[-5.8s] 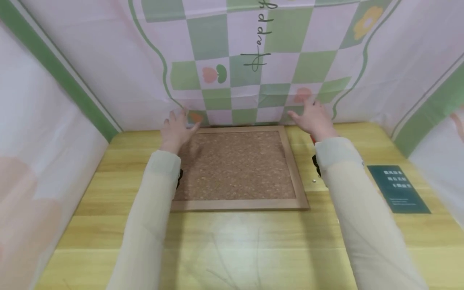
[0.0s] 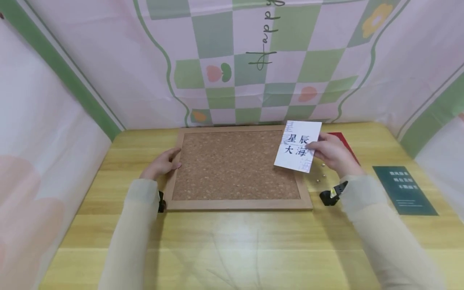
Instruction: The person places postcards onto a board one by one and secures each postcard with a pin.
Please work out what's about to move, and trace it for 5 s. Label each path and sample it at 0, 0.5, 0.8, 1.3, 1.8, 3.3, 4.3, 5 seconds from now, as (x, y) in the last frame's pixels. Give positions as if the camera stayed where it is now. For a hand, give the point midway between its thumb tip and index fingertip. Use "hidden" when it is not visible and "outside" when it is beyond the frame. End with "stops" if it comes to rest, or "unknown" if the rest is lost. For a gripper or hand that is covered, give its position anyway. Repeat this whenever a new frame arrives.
white postcard with black Chinese characters: (298, 146) (273, 146) (258, 148) (232, 158) (210, 166) (197, 170) stops
right hand: (317, 140) (291, 139) (276, 143) (251, 152) (230, 159) (216, 168) (212, 167) (211, 167)

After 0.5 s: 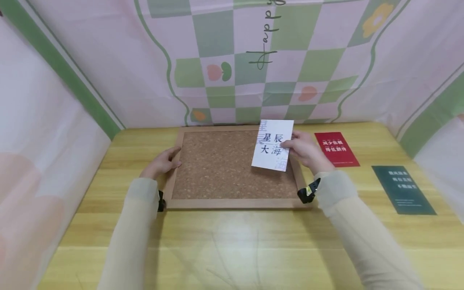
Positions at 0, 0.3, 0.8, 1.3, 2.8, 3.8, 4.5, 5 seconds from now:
white postcard with black Chinese characters: (273, 145) (257, 147) (232, 157) (210, 165) (196, 169) stops
right hand: (290, 138) (276, 142) (251, 151) (230, 159) (216, 167) (212, 166) stops

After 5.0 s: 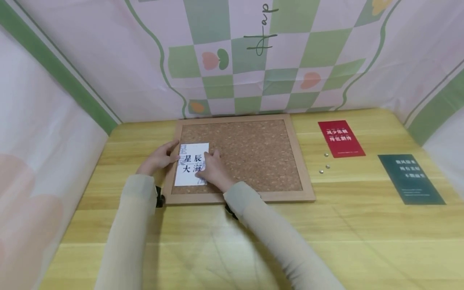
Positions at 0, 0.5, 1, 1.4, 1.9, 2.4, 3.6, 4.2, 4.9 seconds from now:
left hand: (189, 147) (191, 148) (191, 147) (199, 157) (199, 161) stops
right hand: (210, 162) (210, 162) (210, 161) (210, 162) (210, 162) (211, 161) (213, 158) (218, 151) (267, 126)

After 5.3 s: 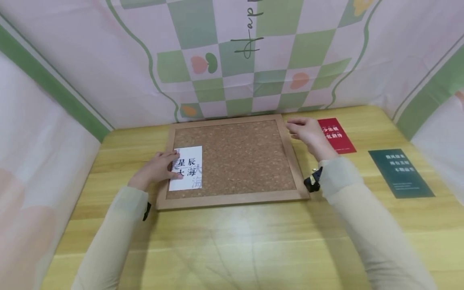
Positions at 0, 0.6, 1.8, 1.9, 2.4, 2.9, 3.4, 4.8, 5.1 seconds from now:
silver thumbtack: (320, 165) (320, 165) (319, 164) (319, 164) (318, 162) (318, 161) (320, 157) (307, 146) (301, 144)
right hand: (296, 121) (328, 144) (326, 162) (326, 162) (327, 160) (329, 161) (331, 157) (317, 145) (312, 144)

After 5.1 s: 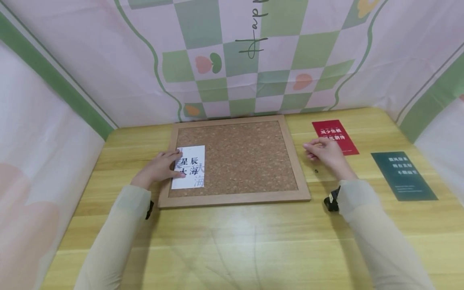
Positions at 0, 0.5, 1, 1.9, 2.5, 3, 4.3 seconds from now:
silver thumbtack: (304, 145) (296, 144) (285, 144) (245, 133) (218, 139) (204, 145) (193, 149)
right hand: (314, 146) (305, 144) (296, 141) (257, 133) (228, 140) (215, 146) (202, 148)

